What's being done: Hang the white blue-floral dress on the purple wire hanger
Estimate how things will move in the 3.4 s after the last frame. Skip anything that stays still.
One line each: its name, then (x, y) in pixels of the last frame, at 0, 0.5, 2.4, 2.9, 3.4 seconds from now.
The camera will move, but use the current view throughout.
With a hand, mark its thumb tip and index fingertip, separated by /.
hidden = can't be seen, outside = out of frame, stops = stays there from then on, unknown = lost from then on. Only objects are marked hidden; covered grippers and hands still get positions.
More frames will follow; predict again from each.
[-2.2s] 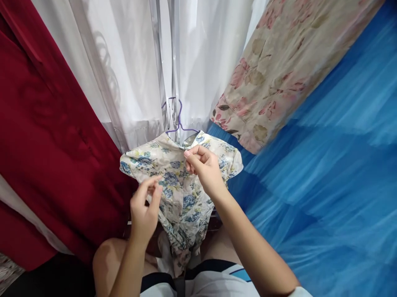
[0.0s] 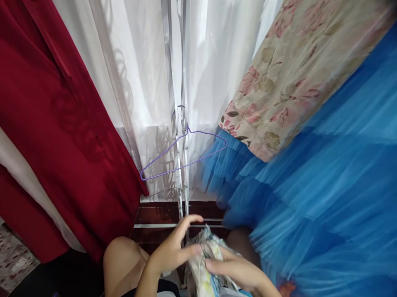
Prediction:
white blue-floral dress: (210, 266) (209, 237) (206, 195) (184, 197) (188, 196)
purple wire hanger: (185, 145) (185, 145) (185, 145) (182, 137) (186, 133)
left hand: (204, 250)/(205, 222) (170, 245)/(165, 243) (143, 152)/(143, 151) (141, 157)/(150, 157) (139, 167)/(138, 161)
right hand: (206, 264)/(198, 261) (228, 224)/(224, 224) (243, 161)/(239, 170) unknown

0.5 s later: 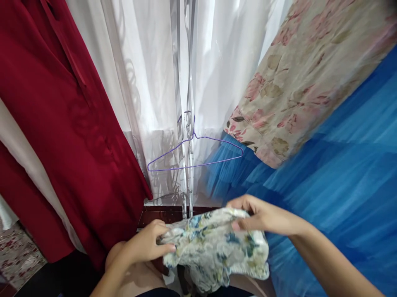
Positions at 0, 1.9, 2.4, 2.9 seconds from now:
white blue-floral dress: (216, 246) (213, 202) (189, 203) (194, 202)
purple wire hanger: (194, 149) (194, 149) (188, 143) (193, 139)
left hand: (175, 251)/(170, 250) (150, 156)/(150, 155) (148, 161)/(157, 161) (146, 171)/(145, 165)
right hand: (237, 233)/(232, 232) (251, 168)/(247, 177) unknown

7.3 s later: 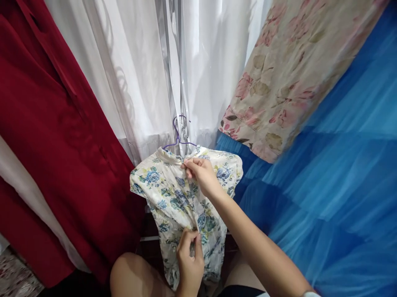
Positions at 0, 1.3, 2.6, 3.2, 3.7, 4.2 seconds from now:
white blue-floral dress: (187, 210) (194, 194) (234, 248) (191, 221) (181, 207) (189, 207)
right hand: (185, 161)/(185, 170) (192, 195)/(197, 202) (254, 211)/(261, 215) (200, 157)/(203, 165) (199, 161)/(198, 166) (215, 150)/(208, 162)

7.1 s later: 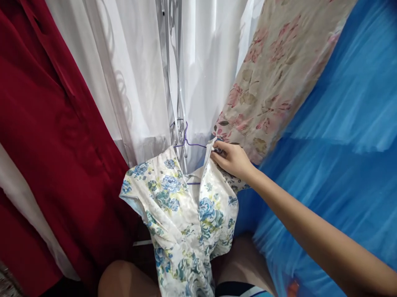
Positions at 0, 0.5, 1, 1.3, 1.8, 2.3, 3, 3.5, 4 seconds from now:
white blue-floral dress: (184, 221) (189, 211) (191, 211) (187, 210) (188, 209) (194, 206) (194, 212) (193, 213) (192, 208)
right hand: (213, 153)/(210, 151) (205, 243)/(204, 243) (204, 217)/(202, 212) (206, 216)/(204, 214) (212, 222)/(212, 227) (213, 236)/(213, 241) (219, 237)/(216, 240) (215, 206)/(212, 208) (203, 153)/(200, 155)

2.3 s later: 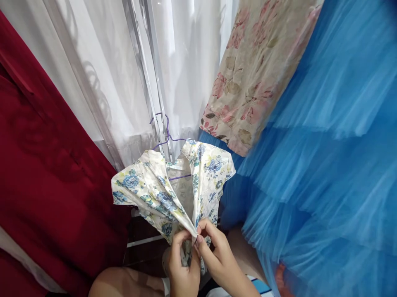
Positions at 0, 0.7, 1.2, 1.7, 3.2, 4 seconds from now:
white blue-floral dress: (179, 206) (178, 213) (176, 214) (175, 210) (180, 211) (174, 204)
left hand: (198, 244)/(193, 234) (197, 253)/(197, 257) (196, 260)/(199, 270) (198, 261)/(201, 270) (177, 167)/(180, 173) (106, 166)/(111, 164)
right hand: (198, 236)/(197, 241) (203, 236)/(200, 241) (198, 205)/(195, 207) (183, 149)/(181, 152) (184, 161)/(187, 156) (187, 200)/(193, 202)

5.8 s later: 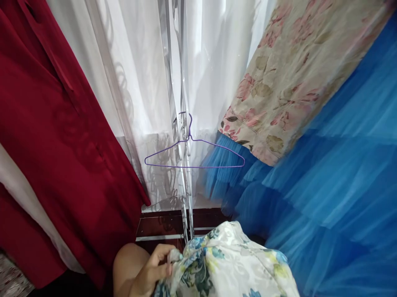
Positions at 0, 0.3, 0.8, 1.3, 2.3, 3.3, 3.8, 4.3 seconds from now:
white blue-floral dress: (223, 266) (232, 267) (180, 229) (198, 216) (196, 212) (214, 212) (201, 208) (196, 202)
purple wire hanger: (192, 151) (192, 151) (192, 151) (192, 151) (197, 146) (212, 136) (191, 146) (195, 141)
left hand: (169, 272)/(177, 260) (170, 263)/(164, 261) (141, 174)/(142, 172) (162, 170)/(157, 172) (150, 168)/(149, 171) (155, 164)/(154, 164) (153, 161)/(153, 160) (138, 174)/(139, 171)

